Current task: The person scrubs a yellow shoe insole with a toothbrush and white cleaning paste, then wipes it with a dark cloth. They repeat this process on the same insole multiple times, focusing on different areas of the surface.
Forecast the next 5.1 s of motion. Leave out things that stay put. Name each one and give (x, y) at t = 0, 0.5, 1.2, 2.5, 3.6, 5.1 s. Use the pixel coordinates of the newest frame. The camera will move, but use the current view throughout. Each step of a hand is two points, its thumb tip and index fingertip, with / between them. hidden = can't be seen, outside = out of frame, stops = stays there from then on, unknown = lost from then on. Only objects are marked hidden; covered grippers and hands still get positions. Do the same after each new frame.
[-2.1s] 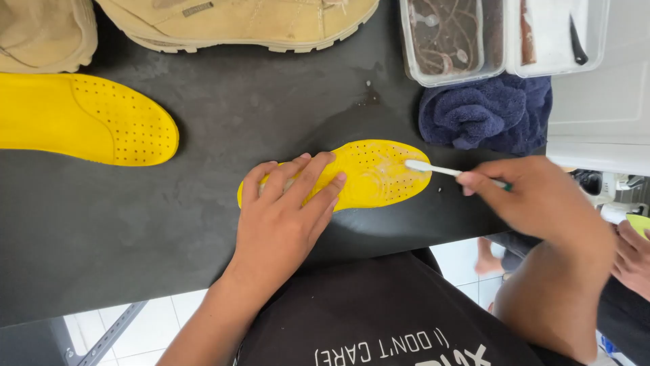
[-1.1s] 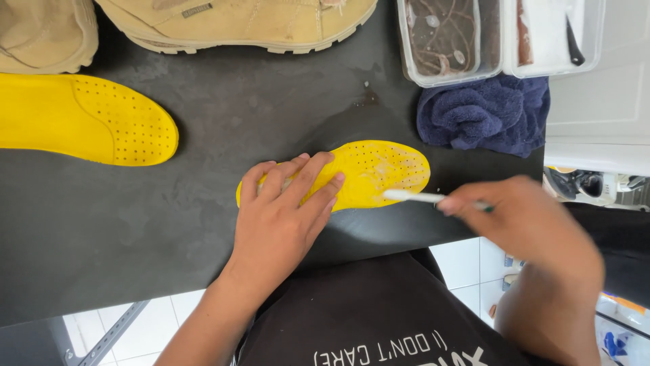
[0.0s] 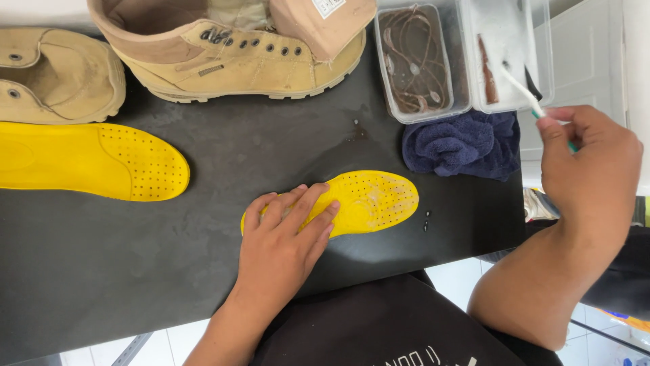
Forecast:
white and green toothbrush: (539, 112) (510, 119) (462, 151) (463, 199) (435, 209) (465, 200)
right hand: (548, 121)/(546, 117) (515, 129)/(518, 119) (489, 155)/(463, 158) (467, 204)/(468, 210) (430, 210)/(429, 207) (464, 204)/(455, 204)

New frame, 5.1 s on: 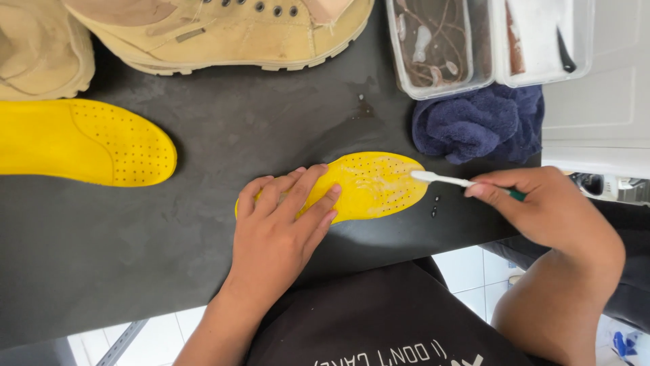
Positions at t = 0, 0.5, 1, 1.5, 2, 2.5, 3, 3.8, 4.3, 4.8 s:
white and green toothbrush: (477, 186) (404, 176) (476, 187) (448, 183) (464, 192) (450, 213) (479, 206) (459, 195) (458, 193) (406, 182)
right hand: (476, 190)/(466, 190) (404, 181)/(404, 176) (474, 192)/(467, 198) (443, 187)/(442, 189) (461, 196)/(458, 202) (444, 221)/(448, 230) (476, 212)/(475, 220) (458, 197)/(450, 202) (465, 194)/(454, 210) (411, 187)/(409, 185)

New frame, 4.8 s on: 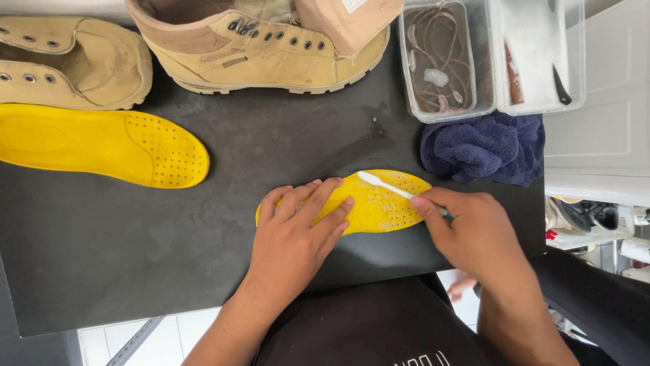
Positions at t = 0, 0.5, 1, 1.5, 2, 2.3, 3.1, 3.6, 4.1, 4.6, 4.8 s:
white and green toothbrush: (414, 198) (458, 208) (459, 223) (449, 216) (444, 196) (402, 202) (422, 202) (439, 195) (419, 201) (461, 208) (439, 219)
right hand: (419, 202)/(417, 202) (459, 211)/(458, 222) (462, 228)/(462, 235) (450, 219)/(459, 234) (442, 196)/(453, 217) (403, 203)/(410, 215) (423, 202)/(434, 218) (435, 193)/(469, 223) (414, 201)/(421, 210) (442, 206)/(468, 240) (435, 219)/(453, 251)

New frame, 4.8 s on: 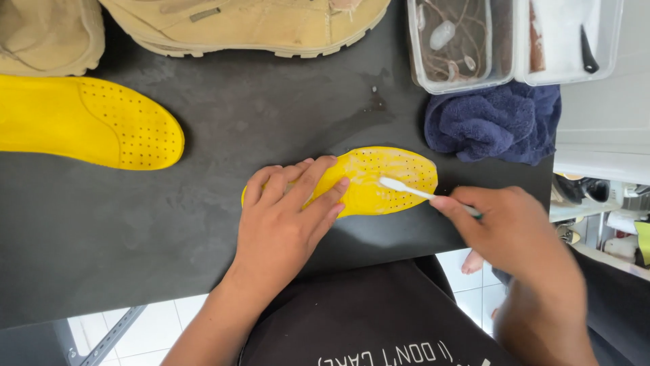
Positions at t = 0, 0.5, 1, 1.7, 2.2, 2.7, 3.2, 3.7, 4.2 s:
yellow insole: (343, 185) (345, 183) (334, 182) (328, 180) stops
white and green toothbrush: (442, 200) (434, 212) (426, 196) (409, 160) (380, 179) (414, 170) (424, 172) (411, 167) (411, 171)
left hand: (338, 195)/(340, 187) (337, 193)/(341, 187) (323, 201)/(316, 189) (328, 202)/(317, 189) stops
right hand: (437, 201)/(455, 235) (434, 214)/(452, 234) (432, 203)/(420, 177) (415, 181)/(400, 145) (395, 204)/(368, 158) (416, 191)/(414, 147) (435, 183)/(420, 151) (425, 184)/(394, 154) (424, 189)/(394, 157)

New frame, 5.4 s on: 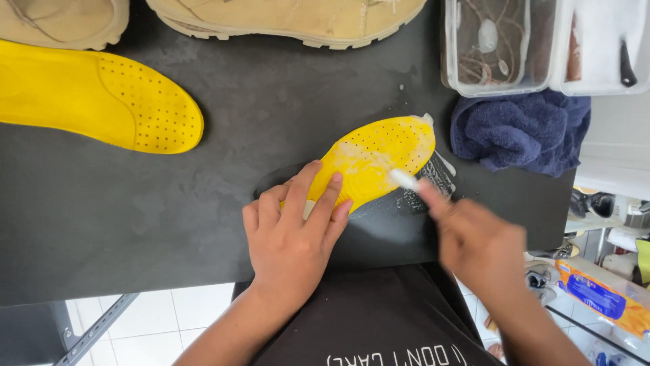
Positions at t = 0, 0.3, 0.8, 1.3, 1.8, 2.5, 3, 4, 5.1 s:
yellow insole: (349, 172) (349, 170) (349, 172) (349, 171) (348, 173) (347, 171) (350, 171) (336, 171) (345, 184)
white and green toothbrush: (437, 201) (460, 184) (457, 170) (434, 148) (421, 150) (395, 182) (425, 188) (636, 58) (636, 61)
left hand: (344, 192)/(335, 181) (344, 191)/(336, 181) (344, 192)/(336, 182) (344, 193)/(336, 182) (345, 194)/(335, 180) (345, 194)/(335, 180) (344, 193)/(336, 179) (333, 221)/(316, 147) (337, 216)/(327, 168)
right hand: (454, 212)/(424, 186) (470, 187)/(452, 166) (459, 174)/(451, 147) (437, 165)/(424, 131) (432, 171)/(412, 131) (408, 201)/(382, 161) (421, 198)/(413, 199) (637, 71)/(635, 53) (459, 172)/(518, 125)

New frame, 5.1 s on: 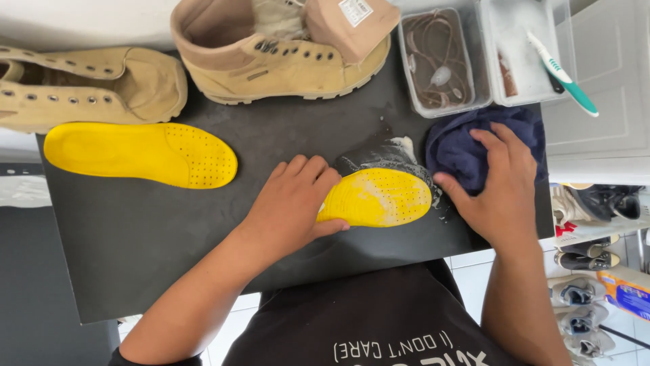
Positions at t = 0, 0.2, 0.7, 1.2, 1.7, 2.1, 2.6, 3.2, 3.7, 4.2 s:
yellow insole: (347, 198) (345, 200) (323, 215) (341, 199) (342, 201) (340, 207) (328, 224) (349, 174) (340, 161) (341, 162)
dark blue cloth: (477, 148) (474, 158) (379, 178) (448, 185) (408, 178) (480, 177) (391, 158) (482, 179) (463, 211) (493, 212)
left hand: (344, 226)/(331, 186) (346, 238)/(330, 185) (349, 236)/(323, 159) (346, 234)/(334, 164) (348, 233)/(332, 175) (334, 229)/(334, 183) (316, 245)/(337, 203) (326, 204)/(317, 148) (325, 193)/(312, 136) (329, 193)/(313, 139)
right hand: (438, 177)/(476, 134) (475, 174)/(485, 157) (345, 212)/(337, 178) (438, 204)/(433, 179) (378, 203)/(372, 175) (472, 184)/(471, 169) (365, 181)/(359, 151) (395, 203)/(401, 159) (422, 232)/(421, 203) (506, 205)/(532, 171)

